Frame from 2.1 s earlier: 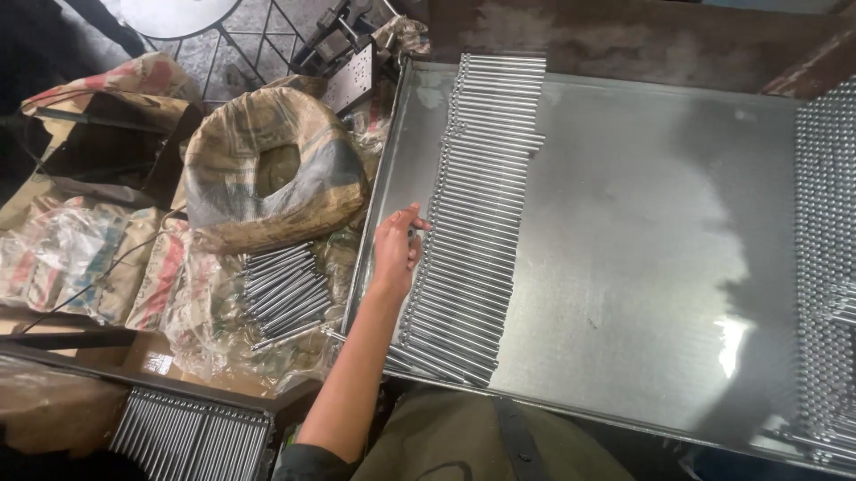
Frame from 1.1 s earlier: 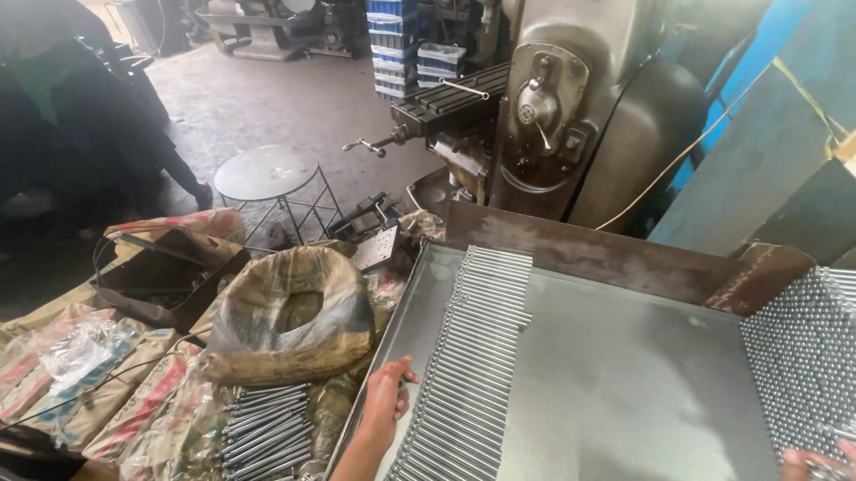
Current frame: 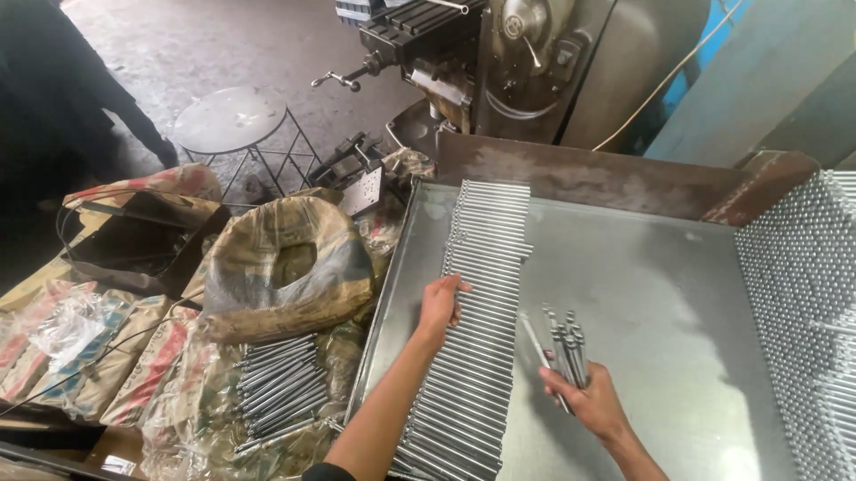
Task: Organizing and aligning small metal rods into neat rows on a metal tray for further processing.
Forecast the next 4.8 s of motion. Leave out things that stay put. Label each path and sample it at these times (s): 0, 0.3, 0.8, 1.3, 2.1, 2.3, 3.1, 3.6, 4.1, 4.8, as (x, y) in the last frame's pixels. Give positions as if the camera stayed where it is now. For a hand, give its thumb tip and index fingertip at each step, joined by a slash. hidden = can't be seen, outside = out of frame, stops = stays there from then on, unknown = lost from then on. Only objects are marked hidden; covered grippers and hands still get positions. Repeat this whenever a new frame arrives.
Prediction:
small metal ring gauge: hidden hidden hidden hidden hidden hidden hidden hidden (428, 313) (412, 301)
bunch of steel rods: (567, 351) (500, 334) (476, 329) (479, 325) (474, 330) (471, 330) (468, 323) (472, 313) (481, 309) (466, 316)
left hand: (457, 276)/(467, 293) (465, 287)/(465, 309) (437, 281)/(445, 304) (451, 293)/(455, 313) (459, 286)/(460, 307) (457, 289)/(456, 310) (429, 286)/(438, 309) (407, 274)/(426, 297) (423, 281)/(440, 308) (403, 274)/(423, 296)
right hand: (543, 372)/(543, 361) (482, 365)/(491, 359) (491, 351)/(490, 346) (489, 353)/(496, 332) (475, 351)/(478, 339) (469, 351)/(478, 334) (483, 342)/(482, 332) (482, 335)/(483, 321) (467, 336)/(467, 334) (490, 336)/(477, 312)

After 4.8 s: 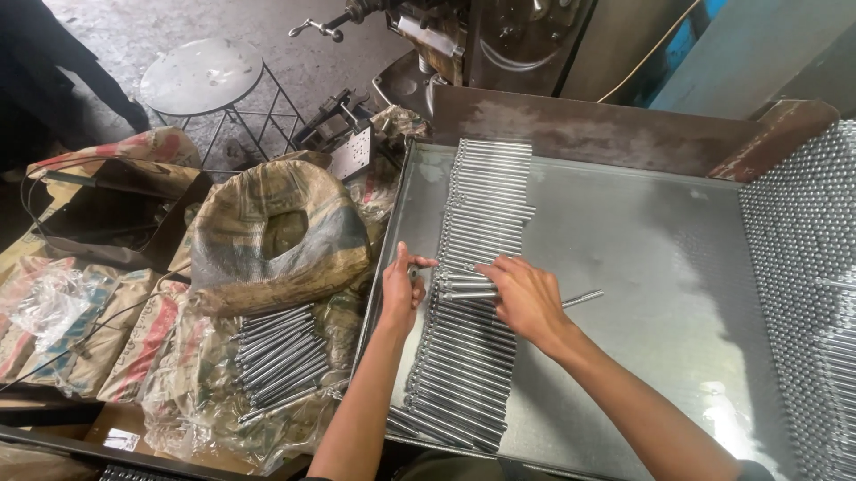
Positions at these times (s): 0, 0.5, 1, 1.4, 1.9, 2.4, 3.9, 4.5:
small metal ring gauge: (413, 271) (438, 285) (418, 273) (432, 284) (433, 282) (436, 288) hidden hidden
bunch of steel rods: (471, 286) (474, 287) (468, 289) (486, 282) (468, 288) (464, 297) (467, 310) (459, 295)
left hand: (403, 243)/(425, 266) (436, 253)/(449, 281) (412, 252)/(431, 271) (431, 253)/(444, 277) (425, 260)/(440, 281) (434, 254)/(452, 283) (432, 274)/(441, 302) (431, 256)/(443, 277)
right hand: (496, 306)/(483, 281) (471, 309)/(474, 305) (482, 302)/(478, 294) (474, 294)/(478, 296) (488, 311)/(478, 295) (485, 316)/(472, 296) (464, 322)/(466, 330) (480, 308)/(466, 297)

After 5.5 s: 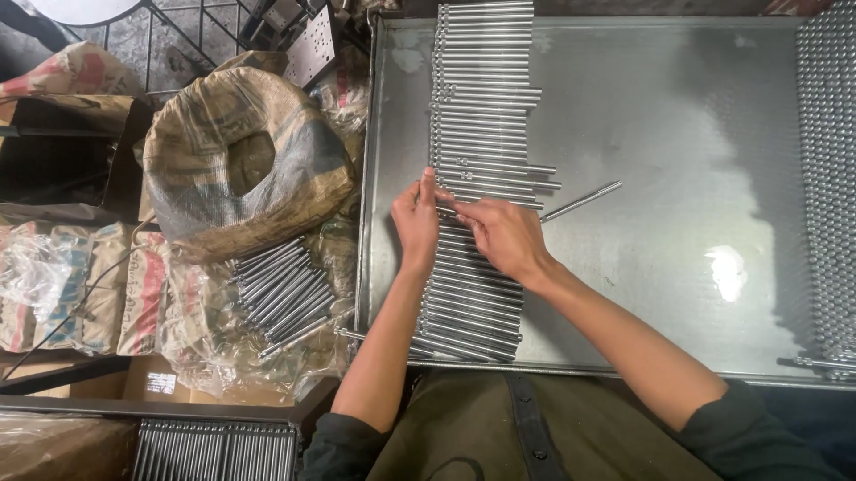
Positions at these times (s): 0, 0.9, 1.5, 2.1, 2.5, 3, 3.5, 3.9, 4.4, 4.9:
small metal ring gauge: hidden (409, 168) (432, 104) (443, 107) (389, 135) (457, 184) (440, 159) (428, 141) (436, 113) (428, 106)
single steel rod: (580, 203) (580, 203) (580, 203) (580, 203) (557, 214) (486, 204) (456, 195) hidden hidden hidden
left hand: (425, 171)/(445, 198) (432, 161)/(410, 128) (450, 98)/(427, 67) (457, 104)/(434, 65) (407, 115)/(408, 113) (447, 148)/(466, 174) (416, 159)/(432, 185) (444, 140)/(426, 106) (453, 111)/(433, 75) (449, 104)/(428, 69)
right hand: (466, 220)/(454, 216) (480, 198)/(472, 167) (522, 87)/(557, 71) (523, 80)/(542, 61) (552, 208)/(551, 179) (499, 210)/(490, 197) (475, 208)/(452, 204) (492, 139)/(552, 100) (500, 90)/(534, 63) (485, 117)/(521, 65)

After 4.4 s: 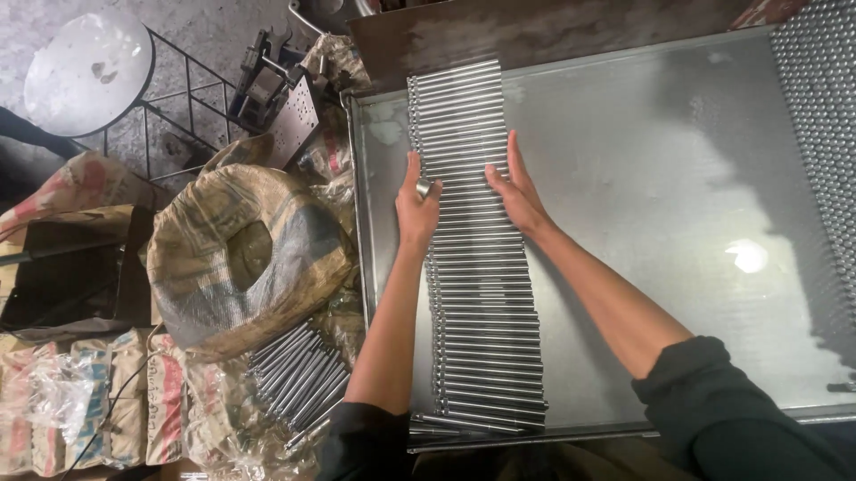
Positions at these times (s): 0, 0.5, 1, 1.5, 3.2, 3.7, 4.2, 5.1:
small metal ring gauge: (423, 190) (414, 184) (419, 181) (414, 147) (400, 303) (419, 320) (409, 339) hidden
bunch of steel rods: hidden hidden hidden hidden hidden hidden (814, 190) (515, 335)
left hand: (439, 186)/(414, 154) (434, 179)/(408, 148) (440, 178)/(412, 147) (429, 145)/(403, 116) (388, 279)/(410, 292) (409, 295)/(432, 313) (398, 314)/(420, 330) (443, 260)/(473, 282)
right hand: (482, 167)/(511, 131) (472, 189)/(499, 133) (491, 172)/(518, 132) (490, 110)/(513, 86) unknown

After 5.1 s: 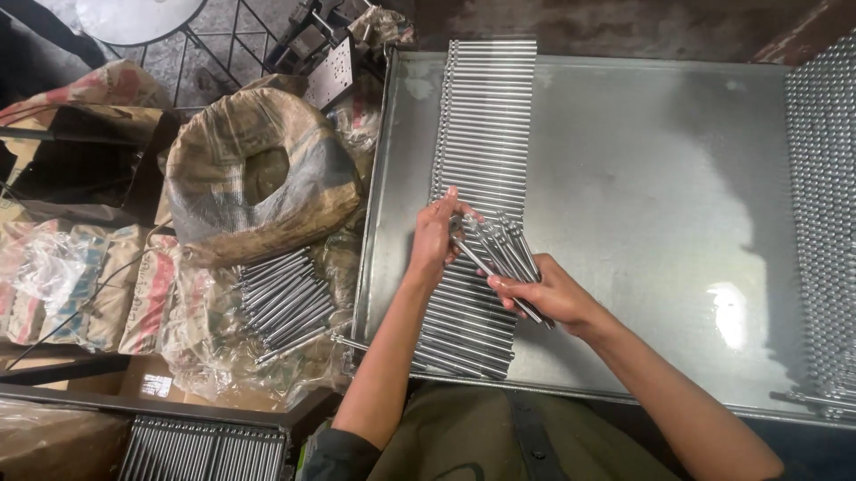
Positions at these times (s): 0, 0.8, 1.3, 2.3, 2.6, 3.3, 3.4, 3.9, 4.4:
bunch of steel rods: (503, 261) (468, 220) (465, 229) (467, 247) (461, 235) (482, 222) (497, 215) (461, 239) (450, 247)
left hand: (451, 188)/(473, 217) (411, 168)/(432, 188) (440, 191)/(445, 218) (427, 189)/(446, 219) (430, 195)/(435, 227) (388, 168)/(410, 191) (384, 175)/(409, 195) (422, 200)/(434, 225) (424, 205)/(436, 235)
right hand: (489, 280)/(496, 286) (498, 235)/(480, 201) (458, 253)/(463, 254) (481, 269)/(477, 245) (464, 256)/(465, 246) (512, 240)/(504, 224) (524, 238)/(518, 223) (462, 255)/(466, 252) (461, 269)/(461, 263)

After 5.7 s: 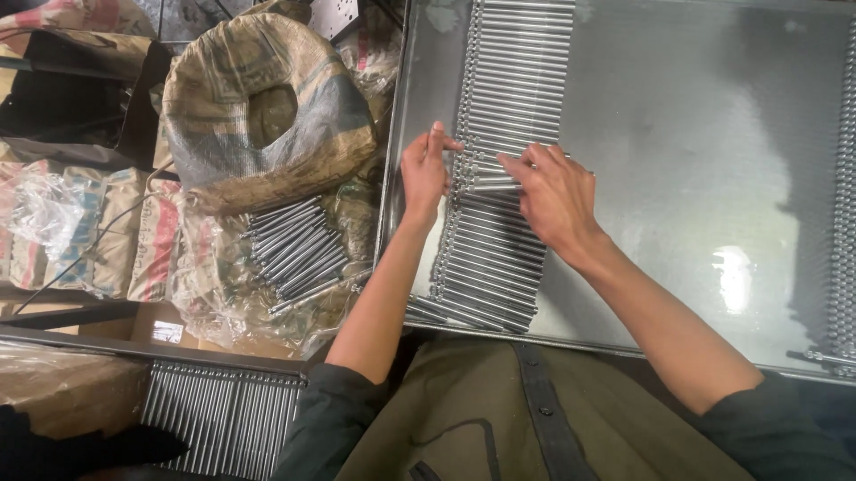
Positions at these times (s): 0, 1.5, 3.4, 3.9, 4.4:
left hand: (439, 126)/(462, 154) (462, 135)/(478, 169) (453, 158)/(458, 180) (440, 161)/(447, 180) (467, 157)/(472, 174)

